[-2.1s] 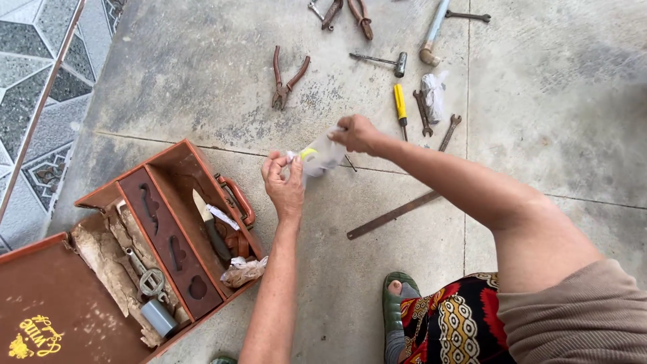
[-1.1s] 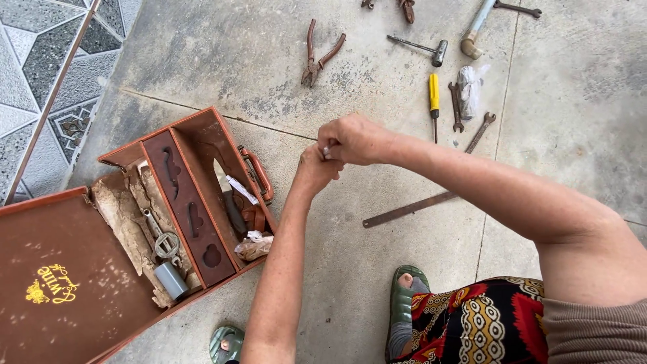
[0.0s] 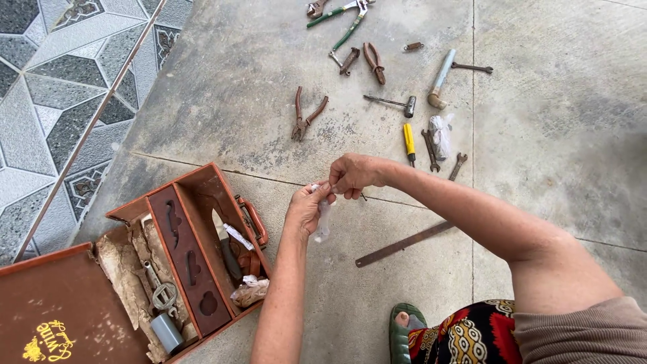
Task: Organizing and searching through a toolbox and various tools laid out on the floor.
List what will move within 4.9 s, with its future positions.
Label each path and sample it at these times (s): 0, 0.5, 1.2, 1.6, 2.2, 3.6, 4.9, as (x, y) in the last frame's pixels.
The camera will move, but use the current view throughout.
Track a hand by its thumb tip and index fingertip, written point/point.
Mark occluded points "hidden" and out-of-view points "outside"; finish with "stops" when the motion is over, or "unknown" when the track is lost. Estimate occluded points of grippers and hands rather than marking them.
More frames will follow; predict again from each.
clear plastic bag with tape roll: (321, 214) (334, 202) (334, 203) (323, 181) (325, 193) (341, 196) (341, 185)
left hand: (327, 186)/(326, 182) (342, 214)/(344, 206) (326, 188)/(322, 180) (329, 194)/(327, 189) (310, 201)/(309, 202) (345, 193)/(342, 195) (344, 199)/(341, 193)
right hand: (336, 192)/(333, 186) (345, 192)/(326, 190) (332, 184)/(323, 183) (332, 191)/(337, 188) (353, 186)/(356, 188) (348, 189)/(332, 180) (344, 188)/(346, 187)

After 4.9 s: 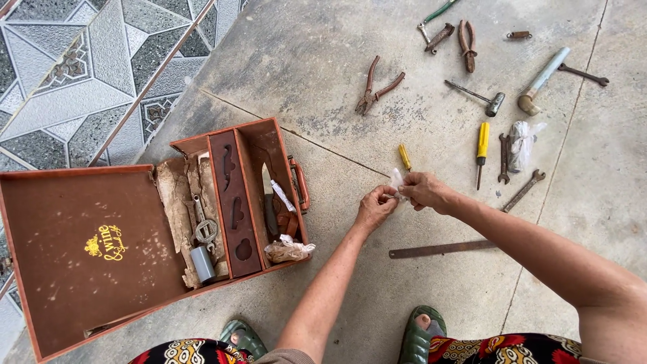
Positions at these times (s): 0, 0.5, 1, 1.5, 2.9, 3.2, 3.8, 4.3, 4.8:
clear plastic bag with tape roll: (397, 186) (394, 188) (393, 188) (400, 183) (393, 173) (389, 178) (393, 177) (384, 171) (385, 162)
left hand: (397, 202)/(395, 195) (395, 196)/(396, 193) (391, 194)/(393, 190) (393, 189)/(398, 185) (397, 186)/(392, 180) (397, 186)/(391, 180) (391, 183)/(388, 181) (384, 177)/(384, 178) (403, 177)/(398, 174)
right hand: (400, 190)/(402, 190) (404, 189)/(406, 187) (397, 196)/(398, 192) (402, 186)/(401, 186) (394, 182)/(392, 182) (393, 182)/(393, 181) (394, 180)/(392, 179) (401, 177)/(400, 170) (389, 170)/(392, 166)

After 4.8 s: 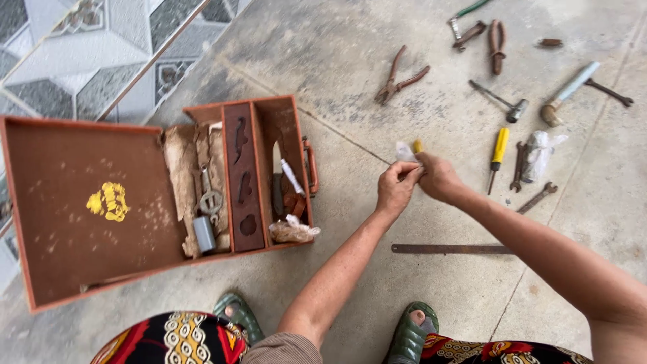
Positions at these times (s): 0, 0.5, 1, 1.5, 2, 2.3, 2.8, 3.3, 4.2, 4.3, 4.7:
clear plastic bag with tape roll: (406, 155) (376, 153) (363, 144) (340, 133) (292, 132) (291, 135) (280, 129) (287, 134) (209, 128) (209, 132) (227, 145)
left hand: (424, 172)/(419, 168) (380, 157)/(376, 161) (361, 149)/(362, 151) (336, 143)/(334, 145) (294, 144)/(290, 145) (291, 143)/(281, 146) (287, 153)/(286, 130) (290, 139)/(293, 142) (222, 128)/(226, 124) (224, 131)/(226, 126) (242, 146)/(238, 145)
right hand: (408, 164)/(411, 160) (398, 150)/(398, 139) (373, 154)/(375, 151) (375, 149)/(375, 141) (384, 166)/(385, 160) (389, 172)/(391, 167) (391, 174)/(392, 168) (404, 180)/(403, 176) (237, 133)/(236, 132) (242, 138)/(240, 140) (247, 152)/(250, 138)

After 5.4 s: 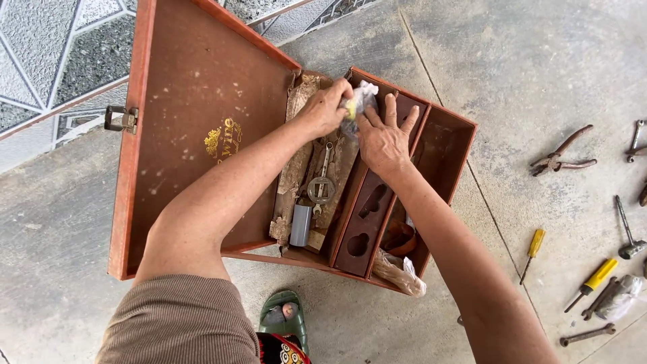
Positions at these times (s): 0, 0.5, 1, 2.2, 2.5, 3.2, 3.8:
clear plastic bag with tape roll: (357, 106) (361, 105) (367, 143) stops
rusty hacksaw blade: (485, 346) (485, 346) (485, 346) (485, 346) (485, 346) (463, 350) (519, 320)
left hand: (343, 108)/(347, 97) (334, 113)/(336, 110) (390, 193)/(414, 186) (506, 313)/(502, 306) (472, 324)/(468, 318) (413, 320)/(415, 312) (504, 281)/(491, 266)
right hand: (361, 134)/(360, 118) (359, 136)/(361, 121) (394, 203)/(401, 184) (490, 324)/(496, 327) (475, 346)/(473, 343) (478, 356)/(471, 347) (502, 339)/(502, 336)

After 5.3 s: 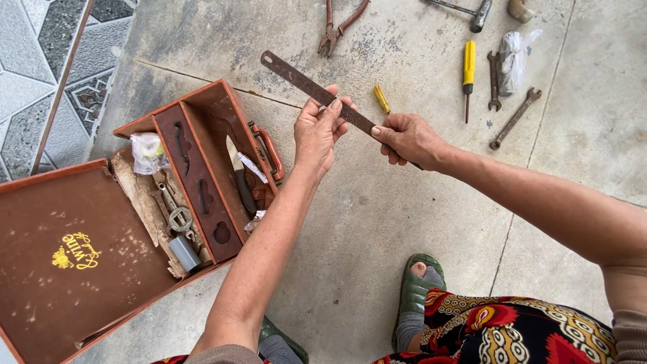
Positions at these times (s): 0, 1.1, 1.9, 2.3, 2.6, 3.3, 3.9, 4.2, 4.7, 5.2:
rusty hacksaw blade: (344, 110) (349, 126) (328, 125) (329, 121) (254, 117) (255, 143) (256, 153) stops
knotted plastic bag with brown contents: (255, 221) (255, 221) (255, 221) (255, 221) (255, 221) (255, 221) (255, 221) (255, 221) (289, 226) (266, 212)
left hand: (334, 100)/(330, 90) (305, 98)/(304, 98) (288, 89)/(285, 88) (319, 105)/(312, 108) (246, 102)/(245, 93) (252, 149)/(248, 147) (248, 152)/(250, 151) (234, 134)/(245, 139) (288, 245)/(277, 221) (271, 198)/(272, 200)
right hand: (376, 130)/(382, 140) (378, 145)/(380, 153) (375, 171)/(377, 172) (366, 170)/(365, 171) (362, 172)/(361, 172) (376, 175)/(381, 171) (386, 174)/(390, 170) (394, 179)/(396, 179) (397, 180)/(399, 175) (398, 183)/(401, 176)

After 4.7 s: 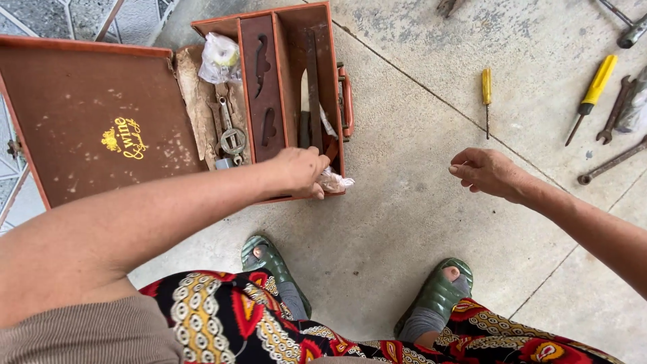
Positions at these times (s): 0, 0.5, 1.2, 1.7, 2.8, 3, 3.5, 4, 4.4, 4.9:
knotted plastic bag with brown contents: (333, 182) (313, 160) (307, 158) (313, 154) (326, 180) (326, 180) hidden hidden hidden hidden
white plastic-wrapped bundle: (636, 103) (636, 103) (636, 103) (636, 103) (636, 103) (636, 103) (636, 103) outside (567, 105) (530, 80)
left hand: (320, 200)/(313, 172) (315, 146)/(313, 149) (320, 137)/(317, 149) (325, 129)/(324, 140) (362, 160)/(370, 145) (411, 170)/(422, 155) (403, 166)/(431, 127) (407, 167)/(434, 129) (446, 154)/(440, 129) (507, 83)/(495, 88)
right hand: (453, 170)/(455, 165) (454, 173)/(456, 167) (454, 175)/(455, 170) (453, 177)/(455, 173) (450, 178)/(455, 175) (452, 172)/(457, 169) (567, 136)/(571, 152) (620, 114)/outside (556, 122)/(557, 118) (528, 136)/(552, 102)

